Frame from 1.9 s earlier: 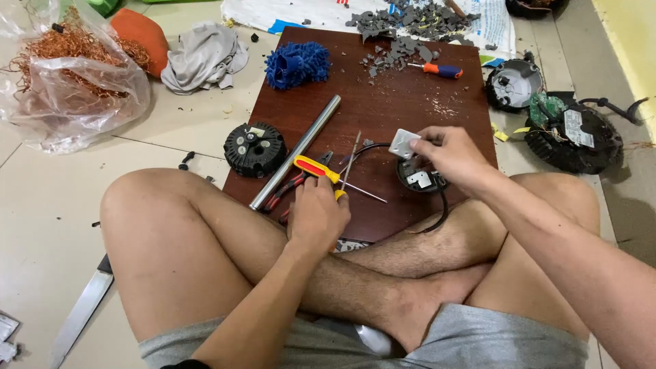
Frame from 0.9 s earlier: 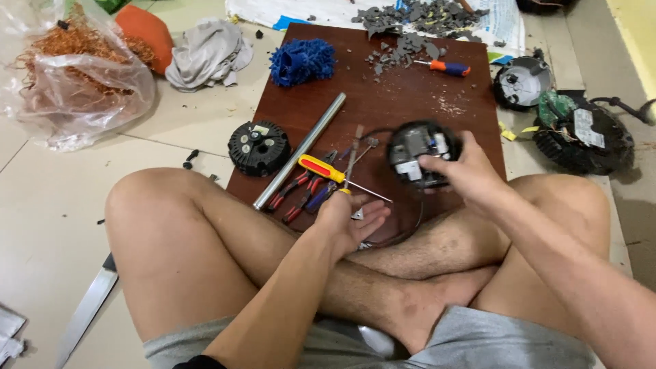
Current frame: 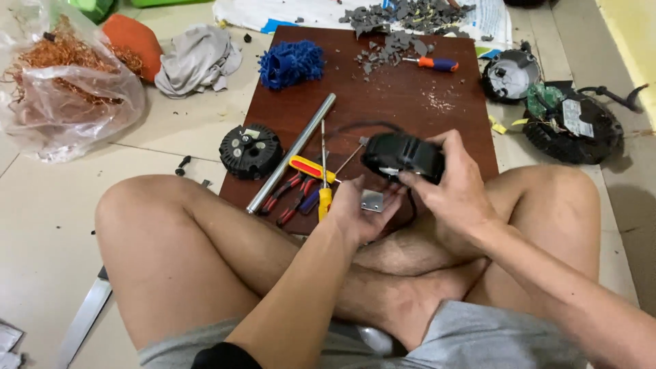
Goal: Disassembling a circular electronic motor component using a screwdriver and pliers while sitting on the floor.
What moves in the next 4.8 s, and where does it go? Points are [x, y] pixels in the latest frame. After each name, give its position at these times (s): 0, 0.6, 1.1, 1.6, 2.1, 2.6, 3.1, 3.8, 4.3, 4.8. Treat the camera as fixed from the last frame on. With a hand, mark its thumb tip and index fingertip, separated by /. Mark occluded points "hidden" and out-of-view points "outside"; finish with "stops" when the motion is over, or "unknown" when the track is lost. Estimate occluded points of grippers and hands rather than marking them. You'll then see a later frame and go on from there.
round black motor housing with circuit board and cables: [404, 158] [449, 143] [435, 143] [435, 143] [435, 143] [435, 143] [435, 143] [428, 150] [415, 173] [417, 176]
small square silver metal plate: [372, 201] [324, 209] [329, 210] [364, 208] [401, 206] [511, 146] hidden hidden hidden hidden
yellow-handled screwdriver: [325, 189] [326, 200] [324, 193] [324, 190] [327, 190] [331, 190] [327, 188] [338, 183] [306, 148] [296, 162]
yellow and red screwdriver: [328, 176] [328, 176] [328, 176] [328, 176] [328, 176] [328, 176] [328, 176] [328, 176] [328, 176] [344, 197]
left hand: [364, 177]/[383, 182] [330, 185]/[338, 188] [335, 187]/[342, 190] [335, 182]/[341, 190] [405, 153]/[396, 167] [338, 197]/[340, 203] [354, 211]/[344, 217] [340, 204]/[325, 192] [297, 173]/[294, 156] [332, 203]/[334, 194]
right hand: [403, 177]/[429, 144] [452, 137]/[461, 145] [376, 164]/[374, 159] [356, 185]/[357, 181] [395, 175]/[384, 174] [511, 139]/[486, 128] [554, 94]/[533, 108] [426, 151]/[444, 130] [418, 168]/[430, 145] [411, 163]/[423, 148]

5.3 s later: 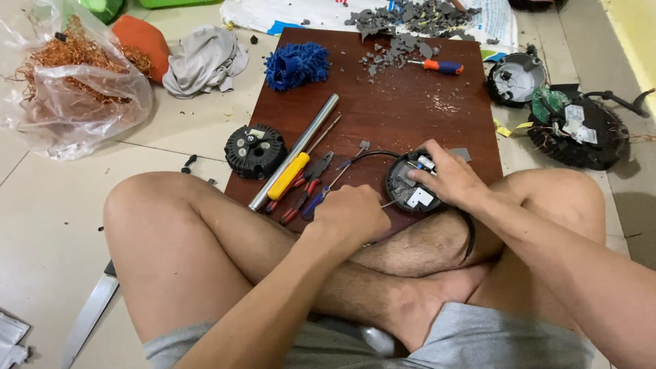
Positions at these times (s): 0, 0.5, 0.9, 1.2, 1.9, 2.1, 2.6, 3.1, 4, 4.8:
yellow and red screwdriver: [367, 214] [309, 177] [252, 178] stops
dark blue-handled screwdriver: [332, 183] [332, 183] [332, 183] [333, 175] [338, 184] [348, 190] [348, 191] [365, 218] hidden hidden
small gray square fragment: [365, 145] [365, 145] [365, 148] [365, 150] [366, 157] [396, 151] [403, 143] [400, 110] stops
left hand: [373, 212]/[372, 214] [328, 196]/[328, 176] [334, 192]/[329, 183] [332, 184]/[327, 185] [335, 196]/[336, 191] [345, 198]/[352, 189] [339, 200]/[350, 189] [365, 227]/[373, 219] [389, 237]/[385, 237] [375, 209]/[380, 211]
right hand: [409, 171]/[415, 151] [421, 161]/[439, 145] [406, 169]/[417, 153] [406, 169]/[417, 154] [409, 173]/[422, 151] [403, 168]/[403, 131] [416, 152]/[414, 145] [410, 168]/[423, 156] [410, 158]/[420, 157] [406, 163]/[417, 166]

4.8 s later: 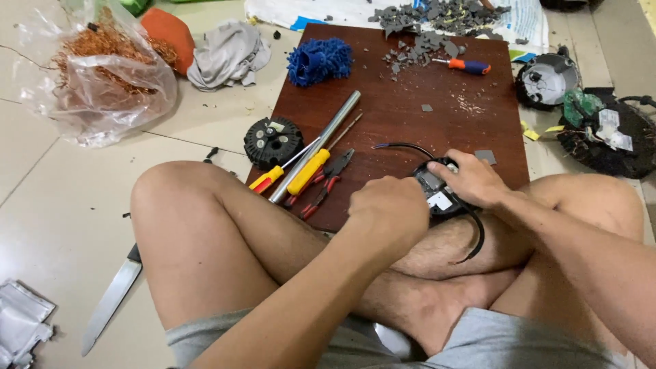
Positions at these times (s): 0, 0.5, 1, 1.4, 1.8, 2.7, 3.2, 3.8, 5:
round black motor housing with circuit board and cables: [439, 188] [440, 187] [438, 187] [434, 187] [428, 185] [439, 178] [446, 175] [449, 174] [431, 180]
dark blue-handled screwdriver: hidden [406, 210] [400, 210] [394, 211] [401, 216] [415, 204] [406, 216] [406, 212] [396, 231]
left hand: [401, 208]/[405, 210] [396, 233]/[396, 235] [405, 226]/[400, 225] [387, 217]/[389, 215] [391, 222]/[392, 222] [401, 213]/[397, 204] [397, 227]/[401, 219] [394, 230]/[405, 220] [393, 242]/[397, 237]
right hand: [431, 162]/[441, 166] [435, 162]/[446, 167] [434, 159]/[444, 164] [432, 160]/[443, 165] [426, 161]/[437, 158] [442, 153]/[451, 156] [450, 148]/[464, 150] [444, 146]/[456, 154] [453, 140]/[459, 153]

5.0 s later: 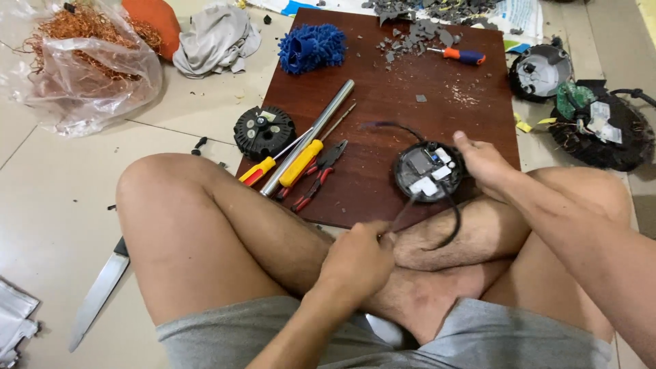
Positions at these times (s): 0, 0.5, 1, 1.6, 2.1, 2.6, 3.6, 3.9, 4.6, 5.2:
round black motor housing with circuit board and cables: [427, 172] [427, 175] [424, 186] [422, 186] [423, 186] [424, 183] [427, 186] [427, 186] [422, 173] [438, 162]
dark blue-handled screwdriver: [393, 223] [388, 196] [387, 189] [393, 199] [392, 207] [402, 211] [398, 213] [397, 215] [384, 193] [374, 176]
oblong gray fragment: [418, 161] [418, 161] [418, 161] hidden hidden hidden [431, 172] [435, 158] [441, 130] [441, 130]
left hand: [389, 235]/[393, 230] [384, 206]/[389, 200] [381, 195]/[385, 199] [390, 209]/[393, 204] [387, 217]/[393, 208] [399, 224]/[399, 214] [396, 219]/[398, 209] [397, 220]/[397, 211] [391, 178]/[389, 183] [369, 173]/[371, 179]
right hand: [450, 132]/[456, 145] [435, 149]/[432, 146] [420, 157]/[420, 158] [420, 151]/[424, 156] [423, 151]/[424, 159] [432, 147]/[429, 163] [428, 177]/[431, 173] [449, 136]/[476, 133] [409, 161]/[410, 140] [435, 132]/[437, 136]

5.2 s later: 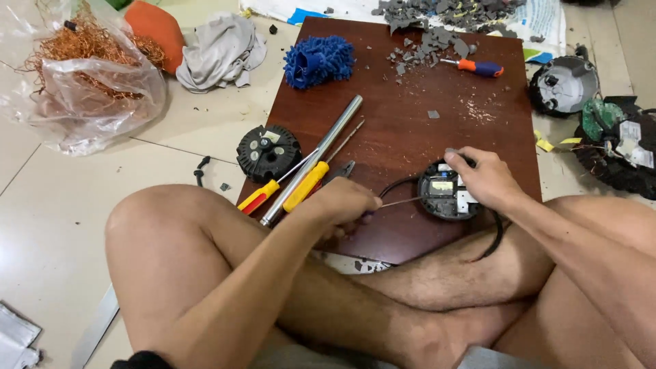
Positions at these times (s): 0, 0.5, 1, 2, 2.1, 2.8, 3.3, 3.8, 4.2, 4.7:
round black motor housing with circuit board and cables: [450, 190] [441, 199] [430, 199] [433, 196] [435, 200] [433, 208] [442, 206] [448, 200] [449, 198] [437, 211]
dark blue-handled screwdriver: [381, 207] [378, 201] [376, 195] [389, 219] [391, 226] [396, 228] [402, 234] [409, 231] [404, 218] [402, 234]
left hand: [375, 205]/[378, 209] [412, 205]/[406, 209] [362, 186]/[364, 189] [383, 227]/[384, 229] [383, 235]/[385, 233] [390, 259]/[387, 237] [400, 246]/[402, 250] [409, 246]/[406, 238] [394, 232]/[391, 230] [397, 252]/[397, 259]
right hand: [447, 155]/[448, 157] [425, 163]/[431, 164] [422, 165]/[424, 169] [428, 158]/[432, 162] [431, 159]/[436, 163] [425, 173]/[432, 175] [431, 170]/[443, 173] [454, 163]/[465, 164] [449, 164]/[468, 166] [434, 171]/[447, 172]

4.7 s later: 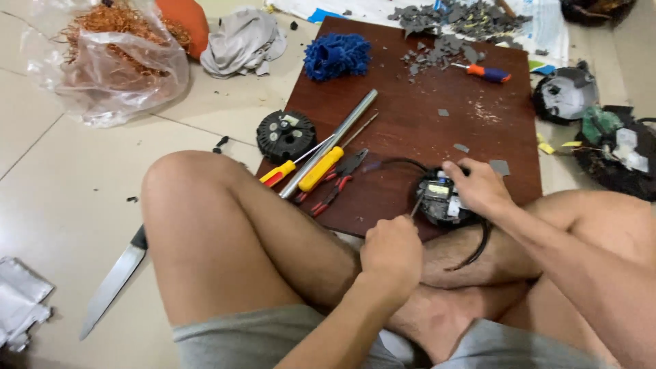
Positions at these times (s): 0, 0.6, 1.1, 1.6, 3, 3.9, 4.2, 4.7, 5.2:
dark blue-handled screwdriver: [413, 213] [414, 203] [412, 209] [404, 206] [407, 207] [433, 215] [428, 213] [421, 209] [425, 215]
left hand: [408, 229]/[406, 238] [413, 214]/[412, 213] [409, 221]/[416, 217] [395, 213]/[399, 207] [397, 214]/[406, 213] [429, 229]/[426, 219] [436, 205]/[429, 209] [419, 228]/[419, 221] [421, 250]/[418, 225]
right hand: [444, 162]/[455, 166] [458, 162]/[472, 166] [449, 164]/[455, 169] [459, 153]/[463, 160] [461, 152]/[450, 166] [467, 148]/[461, 165] [452, 150]/[458, 169] [462, 153]/[470, 171] [449, 156]/[460, 167]

